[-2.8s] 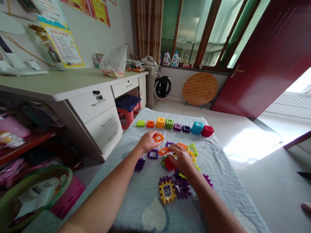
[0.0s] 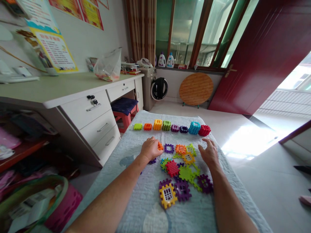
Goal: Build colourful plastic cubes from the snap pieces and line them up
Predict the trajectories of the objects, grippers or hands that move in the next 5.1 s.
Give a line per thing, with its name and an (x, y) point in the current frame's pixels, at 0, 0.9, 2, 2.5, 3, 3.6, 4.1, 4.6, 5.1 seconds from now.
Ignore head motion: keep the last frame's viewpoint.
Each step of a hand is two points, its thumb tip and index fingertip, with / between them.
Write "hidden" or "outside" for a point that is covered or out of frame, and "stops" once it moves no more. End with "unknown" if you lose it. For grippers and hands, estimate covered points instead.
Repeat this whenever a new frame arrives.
orange square frame piece: (159, 146) (149, 123) stops
orange square frame piece: (160, 148) (149, 125) (149, 126) (150, 126) hidden hidden hidden hidden hidden
dark purple solid square piece: (136, 169) (136, 169) (136, 169) (136, 169) (136, 169) (136, 169) (136, 170) (141, 157) (147, 155)
left hand: (162, 150)/(158, 146) (148, 128)/(150, 122) (146, 130)/(149, 126) (146, 131)/(151, 121) (157, 146)/(162, 139) (149, 151)/(155, 147) (139, 170)/(146, 160) (139, 161)/(144, 160) (147, 163)/(151, 149)

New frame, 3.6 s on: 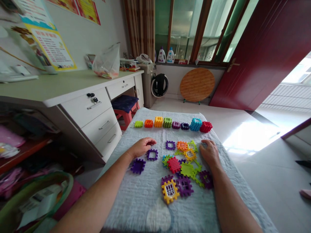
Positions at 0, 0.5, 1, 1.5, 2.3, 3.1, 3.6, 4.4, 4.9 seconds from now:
dark purple solid square piece: (138, 166) (138, 167) (142, 154) (148, 152) (152, 154) (156, 151) (155, 150) (183, 124) (184, 124)
dark purple square frame piece: (152, 155) (152, 155) (152, 155) (152, 155) (154, 156) (157, 154) (155, 153) (183, 126) (184, 126)
left hand: (150, 148)/(157, 144) (141, 167)/(147, 157) (141, 158)/(145, 156) (148, 160)/(152, 146) (153, 162)/(157, 152) (151, 144)/(151, 137) stops
right hand: (202, 146)/(201, 141) (202, 146)/(201, 142) (201, 145)/(200, 142) (201, 145)/(200, 142) (201, 146)/(200, 142) (161, 155)/(159, 145) (158, 156)/(156, 145) (187, 127)/(184, 123) (187, 127)/(184, 121)

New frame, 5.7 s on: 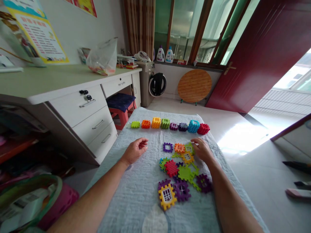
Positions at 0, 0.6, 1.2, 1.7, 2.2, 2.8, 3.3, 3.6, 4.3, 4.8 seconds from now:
yellow piece with white window: (167, 195) (167, 195) (167, 195) (167, 195) (167, 195) (174, 169) (187, 156) (187, 156) (174, 151) (172, 152)
yellow piece with round window: (188, 157) (188, 157) (188, 157) (188, 157) (188, 157) (188, 157) (188, 157) (188, 159) (177, 154) (174, 155)
right hand: (194, 145)/(190, 142) (198, 148)/(194, 144) (198, 147)/(194, 144) (197, 144)/(194, 142) (187, 153)/(185, 149) (177, 178)/(174, 163) (189, 162)/(184, 153) (188, 163)/(186, 156) (181, 146)/(177, 142) (170, 156)/(172, 148)

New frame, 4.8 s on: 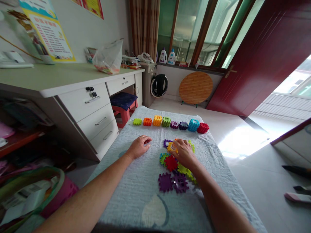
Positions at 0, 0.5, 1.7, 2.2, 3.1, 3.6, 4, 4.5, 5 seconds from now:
yellow piece with white window: (173, 148) (172, 142) (159, 117) stops
yellow piece with round window: (173, 151) (172, 145) (158, 119) hidden hidden hidden hidden hidden hidden
lime solid square piece: (183, 168) (183, 168) (183, 168) (183, 168) (183, 168) (184, 166) (184, 162) (184, 157) (183, 158)
lime square window piece: (189, 146) (189, 146) (189, 146) (189, 146) (197, 145) stops
red solid square piece: (171, 163) (171, 163) (171, 163) (171, 163) (171, 163) (171, 163) (171, 163) (171, 163) (163, 154)
left hand: (149, 145)/(152, 142) (149, 145)/(152, 142) (148, 146)/(151, 142) (149, 145)/(152, 142) (149, 145)/(152, 142) (149, 145)/(152, 142) (155, 147)/(158, 143) (174, 174)/(178, 158) (161, 152)/(161, 144)
right hand: (170, 151)/(172, 144) (170, 147)/(172, 139) (172, 123)/(172, 115) (194, 145)/(192, 143) (196, 147)/(199, 142) (183, 168)/(182, 161) (185, 156)/(183, 157) (184, 159)/(183, 155) (183, 165)/(181, 155)

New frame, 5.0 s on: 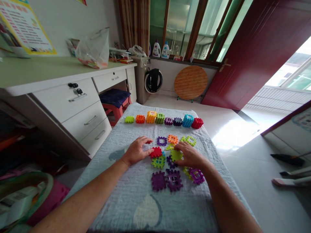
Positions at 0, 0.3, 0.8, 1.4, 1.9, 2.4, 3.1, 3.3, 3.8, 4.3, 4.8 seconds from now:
lime solid square piece: (177, 155) (191, 137) (191, 140) (192, 140) (188, 141) (172, 124) (131, 117) stops
lime square window piece: (191, 140) (191, 141) (191, 141) (192, 142) (187, 142) (171, 125) (130, 118) (127, 118) hidden hidden hidden
red solid square piece: (156, 152) (155, 152) (154, 155) (149, 147) stops
left hand: (154, 150)/(154, 142) (157, 163)/(160, 147) (153, 164)/(159, 146) (152, 152)/(153, 140) (149, 150)/(152, 141) (148, 149)/(151, 142) (140, 144)/(142, 139) stops
right hand: (177, 162)/(175, 152) (188, 141)/(189, 134) (189, 143)/(191, 137) (189, 143)/(191, 137) (190, 143)/(190, 137) (170, 128)/(169, 119) (131, 122)/(131, 114) (129, 121)/(129, 115) (129, 118)/(130, 111) (136, 122)/(134, 116) (141, 118)/(138, 114)

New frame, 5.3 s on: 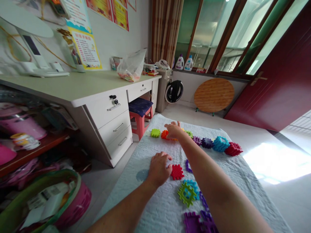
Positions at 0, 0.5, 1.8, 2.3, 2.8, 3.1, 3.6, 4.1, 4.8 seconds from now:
red solid square piece: (177, 172) (177, 172) (189, 173) (214, 166) (218, 167) (245, 156) (236, 146) (241, 149) (241, 149)
left hand: (169, 165)/(171, 160) (169, 165)/(172, 161) (193, 184)/(189, 161) (185, 173)/(186, 161) (181, 172)/(183, 165) (182, 173)/(184, 166) (181, 173)/(184, 166) (185, 178)/(187, 171) (191, 196)/(193, 183)
right hand: (169, 137)/(165, 129) (166, 137)/(165, 128) (193, 182)/(190, 166) (213, 173)/(210, 161) (219, 174)/(216, 161) (244, 164)/(240, 150) (240, 150)/(233, 142) (237, 167)/(232, 155) (213, 200)/(212, 193)

